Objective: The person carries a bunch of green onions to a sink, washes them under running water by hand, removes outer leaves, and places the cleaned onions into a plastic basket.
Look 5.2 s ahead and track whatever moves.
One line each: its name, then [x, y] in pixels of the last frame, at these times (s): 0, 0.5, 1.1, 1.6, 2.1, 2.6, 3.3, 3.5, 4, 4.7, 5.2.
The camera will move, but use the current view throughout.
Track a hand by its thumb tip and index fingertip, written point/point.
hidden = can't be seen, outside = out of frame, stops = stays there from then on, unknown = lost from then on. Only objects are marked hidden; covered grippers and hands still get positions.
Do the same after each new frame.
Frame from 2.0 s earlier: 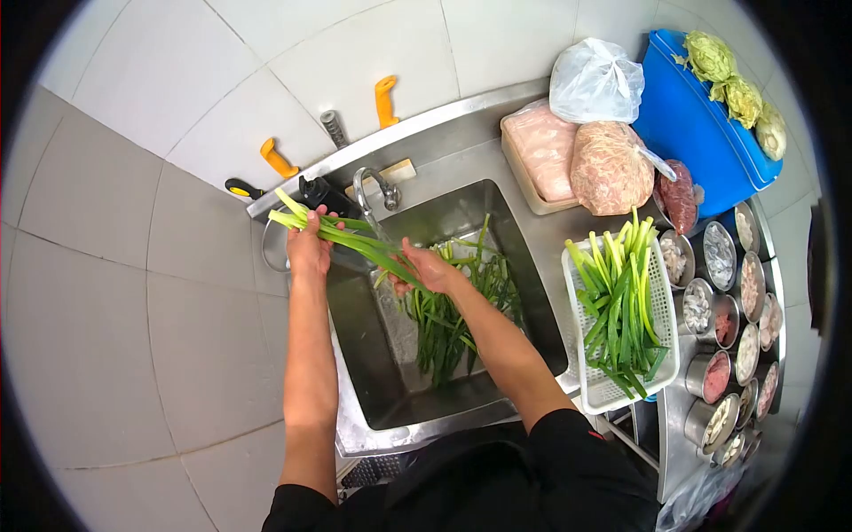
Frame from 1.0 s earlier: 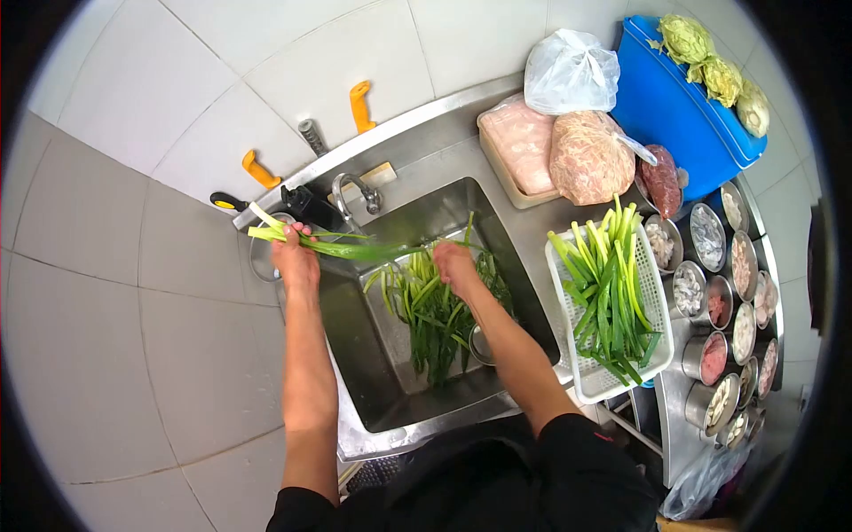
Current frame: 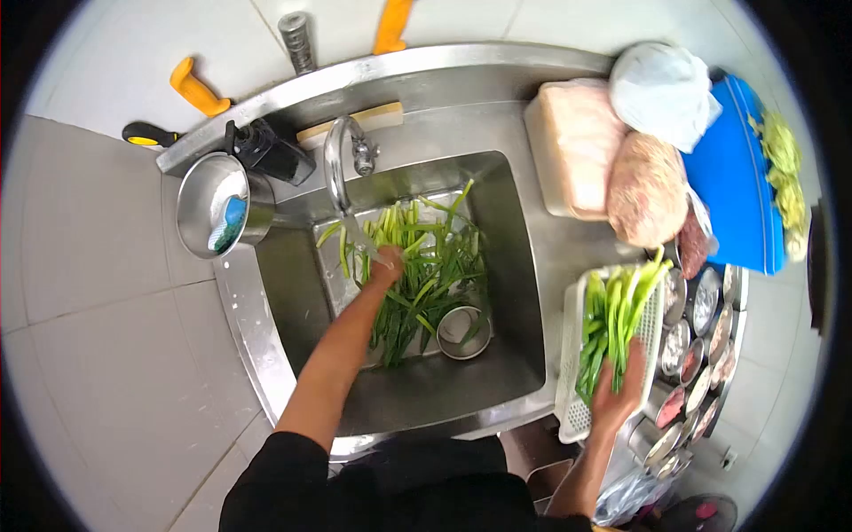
bunch of green onions: hidden hidden [340, 231] [369, 255] [392, 259] [345, 294] [314, 305] [271, 330] [312, 320] [290, 290] [316, 323]
left hand: [400, 256]/[399, 248] [343, 246]/[334, 248] [344, 239]/[335, 235] [385, 242]/[374, 239] [402, 260]/[392, 245] [330, 257]/[338, 235] [288, 290]/[293, 262] [238, 310]/[249, 287] [284, 282]/[290, 259] [271, 257]/[255, 247] [324, 289]/[309, 252]
right hand: [609, 368]/[629, 344] [481, 394]/[485, 379] [476, 394]/[481, 387] [479, 394]/[483, 392] [473, 384]/[480, 375] [357, 257]/[360, 231] [401, 201]/[389, 202] [427, 197]/[443, 183] [319, 263]/[317, 258] [353, 229]/[336, 231] [378, 245]/[368, 253]

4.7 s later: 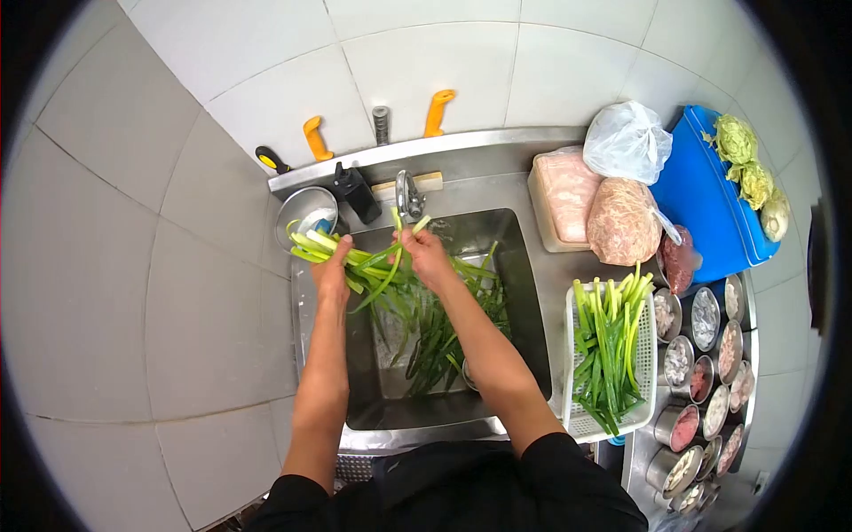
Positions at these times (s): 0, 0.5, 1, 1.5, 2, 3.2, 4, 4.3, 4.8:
bunch of green onions: [359, 266] [373, 283] [401, 279] [355, 252] [352, 260] [461, 313] [392, 274] [375, 274] [360, 258]
left hand: [353, 240]/[342, 238] [384, 256]/[377, 239] [400, 259]/[386, 224] [340, 231]/[323, 203] [331, 238]/[308, 208] [470, 283]/[461, 242] [380, 250]/[390, 234] [378, 238]/[376, 227] [354, 217]/[347, 203]
right hand: [406, 230]/[395, 234] [419, 232]/[413, 244] [392, 236]/[392, 264] [433, 276]/[432, 286] [470, 267]/[464, 267] [546, 310]/[548, 297] [398, 246]/[401, 243] [402, 231]/[399, 238] [435, 269]/[433, 269]

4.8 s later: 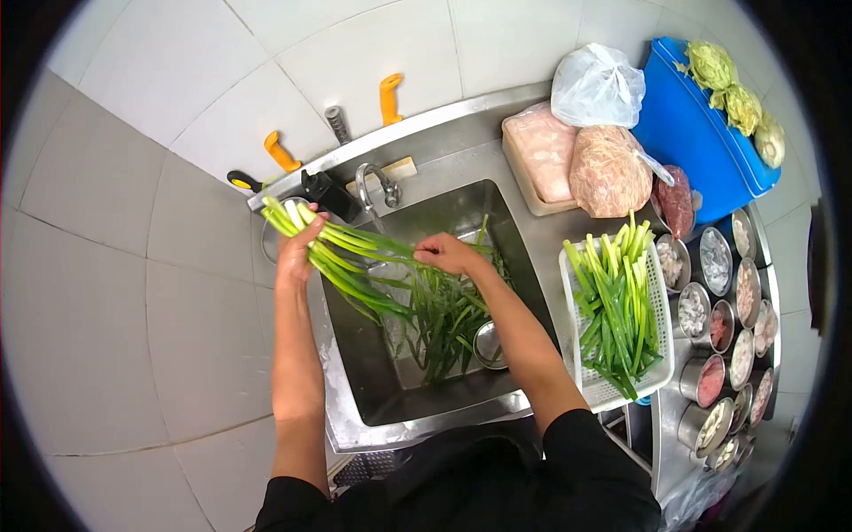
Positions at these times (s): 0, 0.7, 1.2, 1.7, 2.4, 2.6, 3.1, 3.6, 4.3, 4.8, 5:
bunch of green onions: [337, 258] [362, 272] [404, 265] [394, 255] [377, 260] [381, 261] [366, 275] [351, 260] [395, 261] [374, 256] [384, 266]
left hand: [320, 221]/[314, 208] [352, 245]/[343, 222] [390, 227]/[388, 212] [385, 232]/[386, 218] [363, 232]/[361, 220] [376, 238]/[371, 219] [358, 251]/[355, 233] [330, 235]/[319, 231] [395, 228]/[385, 215] [362, 228]/[351, 221] [383, 233]/[373, 226]
right hand: [415, 255]/[415, 256] [451, 249]/[462, 229] [596, 304]/[606, 285] [403, 241]/[404, 241] [369, 226]/[370, 227] [373, 221]/[373, 225] [363, 220]/[360, 225] [430, 194]/[423, 196] [414, 240]/[412, 241] [461, 234]/[456, 238] [456, 222]/[454, 218]

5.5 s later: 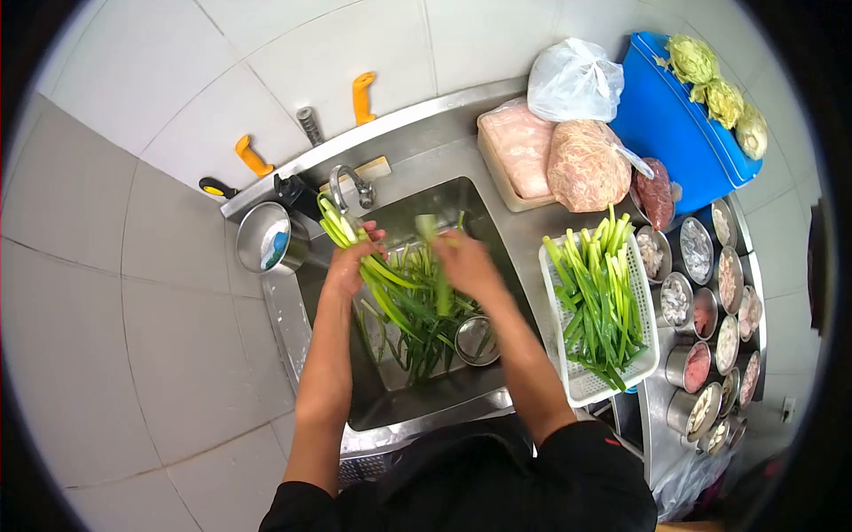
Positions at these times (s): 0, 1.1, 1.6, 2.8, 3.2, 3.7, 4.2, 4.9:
bunch of green onions: [373, 269] [318, 267] [311, 261] [381, 266] [339, 276] [332, 247] [308, 254] [379, 275]
left hand: [376, 245]/[373, 229] [313, 234]/[309, 227] [298, 231]/[293, 224] [376, 241]/[376, 218] [336, 253]/[339, 229] [315, 224]/[301, 211] [277, 227]/[265, 214] [367, 225]/[370, 225]
right hand: [445, 245]/[444, 241] [349, 246]/[355, 257] [430, 222]/[436, 220] [483, 256]/[491, 236] [372, 256]/[372, 256] [402, 257]/[403, 255] [420, 226]/[426, 218] [627, 270]/[620, 266]

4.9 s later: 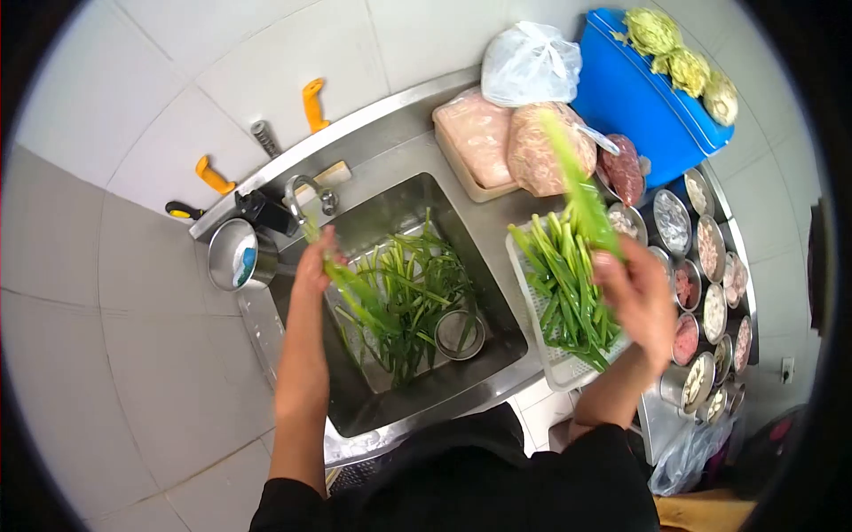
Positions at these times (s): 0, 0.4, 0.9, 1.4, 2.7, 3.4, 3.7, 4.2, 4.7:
bunch of green onions: [346, 281] [359, 272] [333, 270] [334, 252] [338, 269] [292, 259] [227, 260] [206, 276] [529, 207]
left hand: [329, 232]/[333, 232] [336, 249]/[340, 230] [308, 251]/[301, 230] [302, 246]/[314, 249] [288, 237]/[299, 227] [247, 227]/[257, 229] [159, 239]/[171, 240] [138, 261]/[147, 261] [546, 197]/[545, 191]
right hand: [590, 253]/[583, 249] [458, 263]/[468, 239] [324, 246]/[326, 249] [326, 233]/[331, 229] [326, 256]/[333, 252] [344, 291]/[340, 292] [349, 312]/[338, 316] [411, 255]/[405, 263] [552, 313]/[580, 250]

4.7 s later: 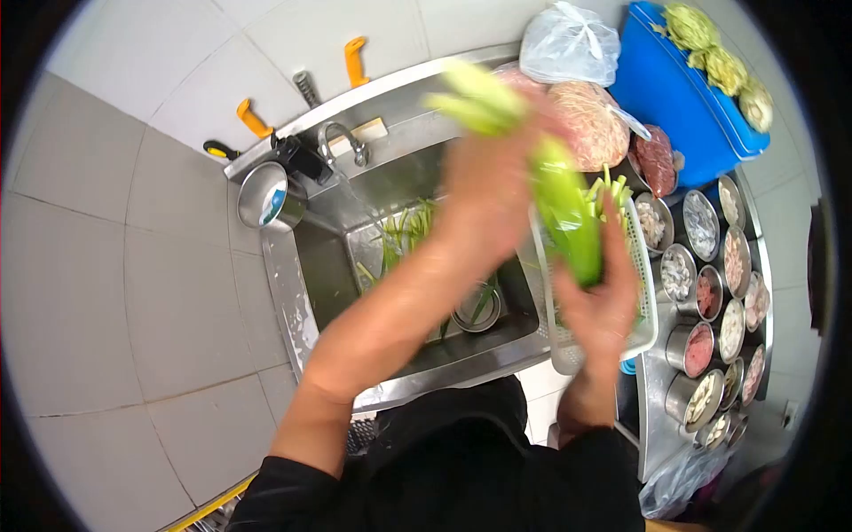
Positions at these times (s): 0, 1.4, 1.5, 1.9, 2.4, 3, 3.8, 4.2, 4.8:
bunch of green onions: [549, 166] [593, 257] [593, 257] hidden hidden hidden hidden hidden hidden
bunch of green onions: hidden hidden [410, 248] [406, 240] [379, 290] [375, 238] [310, 271] [315, 201] [320, 200]
left hand: [546, 124]/[549, 125] [421, 238]/[403, 236] [429, 239]/[401, 231] [417, 234]/[390, 231] [385, 284]/[374, 283] [379, 219]/[372, 213] [319, 245]/[318, 243] [336, 183]/[332, 185] [323, 171]/[322, 173]
right hand: [555, 260]/[589, 199] [465, 336]/[472, 322] [465, 336]/[473, 322] [464, 337]/[471, 327] [463, 335]/[471, 327] [415, 234]/[400, 250] [397, 145]/[403, 146] [350, 197]/[348, 188] [410, 167]/[411, 166]

